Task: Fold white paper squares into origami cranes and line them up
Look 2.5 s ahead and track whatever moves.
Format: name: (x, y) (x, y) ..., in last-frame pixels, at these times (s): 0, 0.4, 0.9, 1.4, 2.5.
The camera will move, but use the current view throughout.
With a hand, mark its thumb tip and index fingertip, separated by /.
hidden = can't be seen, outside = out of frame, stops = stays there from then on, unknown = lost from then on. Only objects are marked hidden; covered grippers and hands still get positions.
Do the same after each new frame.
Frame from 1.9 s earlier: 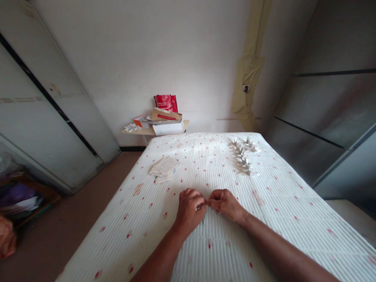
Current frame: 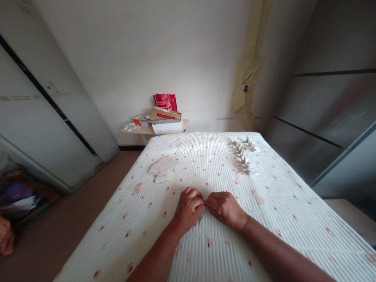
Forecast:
left hand: (203, 203)/(206, 208) (202, 203)/(205, 209) (196, 206)/(204, 203) (187, 206)/(192, 196) (197, 215)/(195, 216)
right hand: (208, 204)/(211, 210) (207, 205)/(209, 210) (211, 203)/(208, 203) (210, 205)/(206, 205) (210, 207)/(203, 207)

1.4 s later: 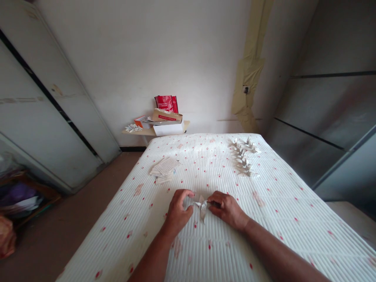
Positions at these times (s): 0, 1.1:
left hand: (188, 207)/(193, 197) (198, 217)/(196, 217)

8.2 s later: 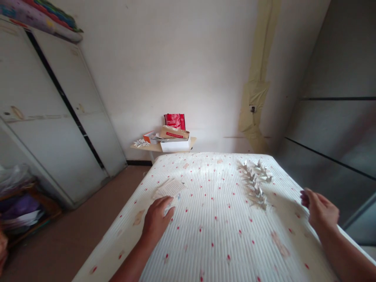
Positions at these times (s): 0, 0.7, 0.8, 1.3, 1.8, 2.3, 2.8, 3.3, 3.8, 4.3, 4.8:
white printed paper square: (169, 189) (172, 185) (172, 185) (174, 187) (171, 183) (176, 187) (183, 193) (197, 208) (205, 216) (211, 226) (211, 226)
left hand: (171, 207)/(174, 199) (177, 191)/(176, 192) (177, 190)/(176, 192) (171, 189)/(172, 193) (168, 185)/(167, 192) (167, 185)/(168, 191) (173, 188)/(173, 196) (188, 199)/(186, 209) (196, 203)/(193, 214) (202, 212)/(203, 218) (190, 235)/(201, 229)
right hand: (303, 187)/(304, 191) (224, 240)/(231, 250) (222, 241)/(230, 251) (221, 240)/(230, 251) (222, 239)/(230, 251) (221, 239)/(230, 250) (221, 239)/(230, 250) (221, 239)/(229, 249) (228, 232)/(221, 225) (229, 231)/(224, 233) (225, 234)/(226, 240)

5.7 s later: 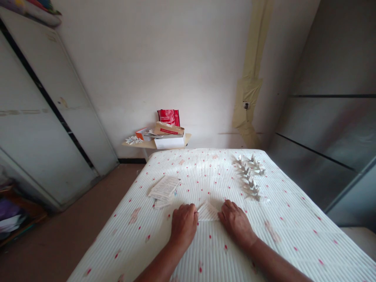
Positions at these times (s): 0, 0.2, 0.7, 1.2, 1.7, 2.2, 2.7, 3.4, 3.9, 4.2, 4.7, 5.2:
left hand: (195, 213)/(195, 216) (194, 213)/(195, 216) (194, 213)/(195, 215) (194, 213)/(197, 213) (196, 214)/(203, 207) (197, 212)/(203, 208) (197, 213)/(203, 208) (197, 214)/(203, 206) (196, 215)/(203, 208) (196, 214)/(202, 208) (192, 213)/(198, 209) (198, 218)/(194, 212)
right hand: (222, 212)/(222, 215) (222, 211)/(222, 214) (221, 210)/(222, 213) (221, 210)/(222, 212) (221, 210)/(220, 207) (208, 216)/(212, 200) (216, 217)/(215, 199) (228, 216)/(224, 200) (234, 215)/(229, 199) (234, 209)/(227, 200) (215, 229)/(208, 224) (214, 229)/(208, 225)

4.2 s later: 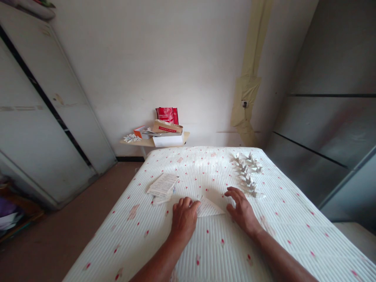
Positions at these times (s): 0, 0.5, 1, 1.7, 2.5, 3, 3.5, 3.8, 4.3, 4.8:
white printed paper square: (208, 208) (203, 208) stops
left hand: (194, 210)/(200, 204) (190, 209)/(196, 206) (196, 214)/(192, 208) (190, 215)/(189, 210) (185, 216)/(185, 210) (182, 218)/(184, 211) (187, 224)/(198, 214) (191, 227)/(198, 222) (191, 228)/(198, 223) (191, 226)/(197, 226)
right hand: (231, 205)/(224, 197) (212, 224)/(205, 220) (212, 224)/(205, 220) (212, 225)/(206, 220) (212, 224)/(206, 220) (212, 225)/(206, 221) (211, 224)/(205, 220) (212, 224)/(205, 220) (209, 213)/(205, 205) (200, 214)/(204, 198)

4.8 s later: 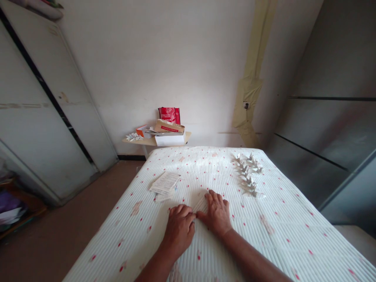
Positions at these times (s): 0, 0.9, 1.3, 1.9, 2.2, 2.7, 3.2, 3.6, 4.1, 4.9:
white printed paper square: (201, 205) (205, 205) (206, 206) (205, 206) (204, 206) (205, 203) (205, 204) (206, 205) (208, 204) (202, 228)
left hand: (192, 223)/(198, 223) (191, 223)/(197, 222) (191, 222)/(197, 220) (186, 221)/(193, 220) (185, 217)/(189, 215) (195, 211)/(195, 202) (194, 211)/(197, 205) (192, 211)/(196, 210) (202, 218)/(209, 212) (190, 226)/(197, 228)
right hand: (201, 212)/(205, 196) (217, 211)/(212, 196) (223, 210)/(217, 196) (228, 210)/(221, 196) (222, 207)/(218, 199) (215, 214)/(214, 201) (219, 213)/(214, 202) (219, 214)/(214, 206) (217, 217)/(214, 216) (219, 232)/(207, 231)

